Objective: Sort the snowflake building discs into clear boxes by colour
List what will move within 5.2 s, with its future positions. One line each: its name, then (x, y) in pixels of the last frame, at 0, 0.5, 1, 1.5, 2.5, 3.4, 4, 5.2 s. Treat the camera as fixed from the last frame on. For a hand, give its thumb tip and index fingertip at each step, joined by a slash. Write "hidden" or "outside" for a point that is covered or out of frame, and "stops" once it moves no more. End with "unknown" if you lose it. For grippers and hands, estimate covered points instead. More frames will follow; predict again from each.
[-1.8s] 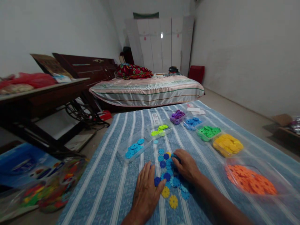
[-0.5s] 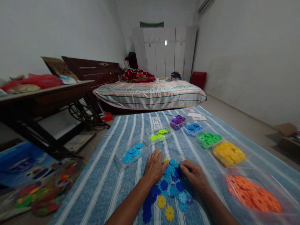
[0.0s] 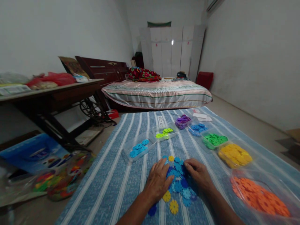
left hand: (171, 177)/(171, 167) (168, 182)/(170, 177) (166, 182)/(168, 176) (166, 181)/(167, 175) (164, 182)/(165, 175) (165, 181)/(166, 176) (166, 180)/(168, 175) (163, 177)/(168, 175)
right hand: (185, 163)/(184, 169) (185, 164)/(184, 168) (185, 164)/(184, 169) (184, 163)/(183, 168) (183, 163)/(183, 169) (184, 163)/(183, 168) (186, 164)/(186, 169) (180, 164)/(177, 160)

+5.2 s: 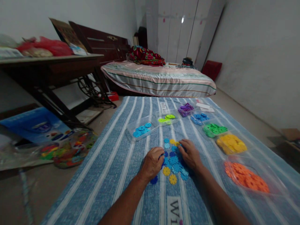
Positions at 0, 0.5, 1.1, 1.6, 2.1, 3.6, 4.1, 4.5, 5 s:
right hand: (179, 147)/(176, 143) (178, 144)/(177, 143) (210, 131)/(209, 132) (190, 136)/(189, 138) (173, 141)/(174, 141) (189, 140)/(189, 140) (188, 141)/(187, 142) (165, 171)/(166, 168) (176, 154)/(176, 157)

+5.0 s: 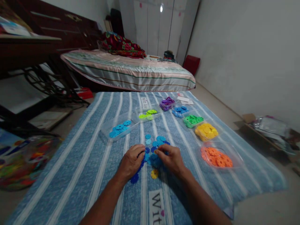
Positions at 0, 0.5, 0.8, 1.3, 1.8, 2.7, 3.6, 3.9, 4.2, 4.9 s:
left hand: (144, 152)/(147, 151) (144, 151)/(146, 150) (144, 152)/(147, 151) (144, 153)/(148, 152) (145, 153)/(148, 153) (145, 153)/(148, 151) (148, 157)/(149, 153) (145, 154)/(149, 153) (141, 153)/(147, 151) (143, 155)/(144, 150)
right hand: (156, 151)/(157, 154) (185, 128)/(184, 129) (173, 133)/(173, 135) (168, 145)/(167, 147) (154, 179)/(153, 172) (194, 126)/(194, 128) (172, 139)/(172, 140) stops

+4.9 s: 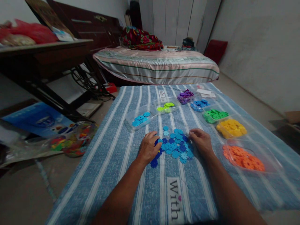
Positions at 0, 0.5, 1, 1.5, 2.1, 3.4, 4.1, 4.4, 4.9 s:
yellow snowflake disc: hidden hidden hidden hidden hidden (157, 152) (163, 142) (165, 143) (172, 136)
left hand: (161, 143)/(161, 139) (159, 142)/(160, 140) (158, 137)/(158, 138) (143, 123)/(142, 122) (159, 151)/(162, 148) (156, 155)/(157, 153) (162, 141)/(162, 144) (165, 142)/(165, 144) (162, 138)/(163, 139)
right hand: (189, 132)/(189, 132) (189, 133)/(189, 132) (189, 133)/(189, 133) (189, 133)/(189, 133) (189, 132)/(189, 132) (189, 132)/(189, 133) (179, 140)/(177, 140) (168, 144)/(166, 145) (174, 136)/(174, 139)

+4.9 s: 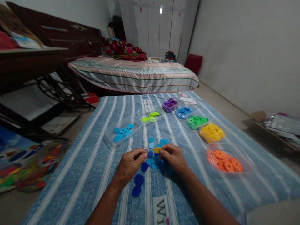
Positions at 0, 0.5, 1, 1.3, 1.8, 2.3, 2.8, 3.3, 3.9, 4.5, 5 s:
left hand: (147, 154)/(148, 155) (148, 155)/(148, 156) (149, 161)/(150, 160) (153, 169)/(156, 161) (149, 160)/(149, 159) (143, 157)/(145, 154) (147, 162)/(147, 157) (143, 151)/(141, 155) (143, 156)/(143, 158) (146, 162)/(143, 160) (145, 157)/(143, 158)
right hand: (159, 151)/(159, 154) (194, 130)/(190, 133) (176, 139)/(176, 142) (175, 139)/(175, 142) unknown

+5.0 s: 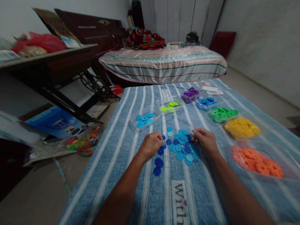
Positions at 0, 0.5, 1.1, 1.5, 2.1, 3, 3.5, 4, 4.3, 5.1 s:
left hand: (164, 142)/(162, 143) (158, 124)/(157, 126) (169, 134)/(168, 133) (171, 134)/(169, 130) (170, 134)/(170, 131) (157, 118)/(156, 116) (167, 129)/(166, 128) (170, 132)/(168, 130) (169, 133)/(169, 133) (156, 126)/(156, 128)

